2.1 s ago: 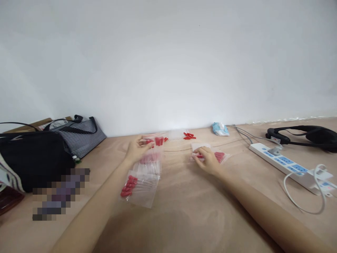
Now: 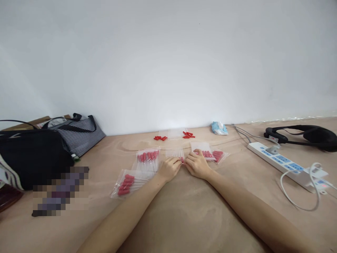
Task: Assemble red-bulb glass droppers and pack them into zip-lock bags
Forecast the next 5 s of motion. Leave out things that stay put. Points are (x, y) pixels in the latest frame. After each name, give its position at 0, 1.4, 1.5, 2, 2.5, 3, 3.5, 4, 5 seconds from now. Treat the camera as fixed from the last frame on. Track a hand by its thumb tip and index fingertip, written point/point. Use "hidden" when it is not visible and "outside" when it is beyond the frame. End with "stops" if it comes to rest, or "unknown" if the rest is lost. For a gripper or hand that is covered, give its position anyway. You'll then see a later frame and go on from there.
zip-lock bag of red-bulb droppers: (175, 156) (206, 153) (208, 153) (211, 154) stops
zip-lock bag of red-bulb droppers: (147, 160) (147, 161) (147, 160) (154, 141) (174, 157) stops
left hand: (181, 164)/(182, 165) (145, 158)/(138, 153) (145, 158)/(139, 153) (150, 140)/(146, 140) (169, 164)/(169, 166) (168, 166)/(168, 169) (178, 166)/(179, 166) (177, 166)/(179, 166) (177, 164)/(176, 167)
right hand: (185, 162)/(186, 164) (219, 159)/(221, 159) (218, 156)/(221, 155) (178, 154)/(178, 145) (183, 162)/(183, 165) (184, 163)/(186, 166) (181, 164)/(182, 166) stops

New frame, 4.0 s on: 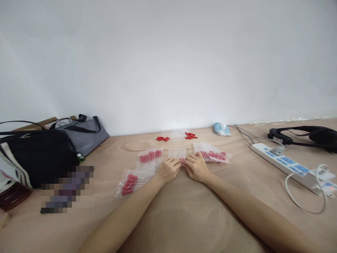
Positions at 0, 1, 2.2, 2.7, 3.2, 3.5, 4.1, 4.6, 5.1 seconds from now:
zip-lock bag of red-bulb droppers: (177, 156) (177, 156) (182, 154) (184, 152) stops
zip-lock bag of red-bulb droppers: (147, 160) (147, 160) (139, 157) (165, 151) (170, 161) (168, 161) stops
left hand: (180, 166)/(181, 166) (179, 164)/(178, 167) (142, 146)/(135, 146) (163, 153)/(163, 156) (164, 169)/(168, 169) (162, 170)/(164, 172) (170, 168)/(171, 166) (175, 166)/(175, 168) (172, 166)/(173, 167)
right hand: (185, 164)/(184, 165) (184, 163)/(186, 165) (185, 164)/(185, 165) (182, 159)/(183, 151) (180, 165)/(181, 168) (180, 165)/(180, 166) stops

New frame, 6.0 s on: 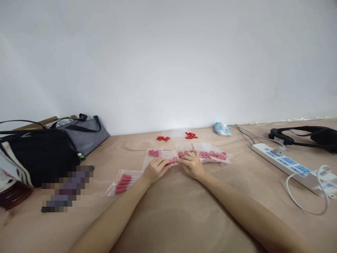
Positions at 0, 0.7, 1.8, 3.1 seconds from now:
right hand: (181, 161)/(177, 162) (171, 164)/(169, 165) (183, 160)/(183, 161) (177, 163)/(178, 165)

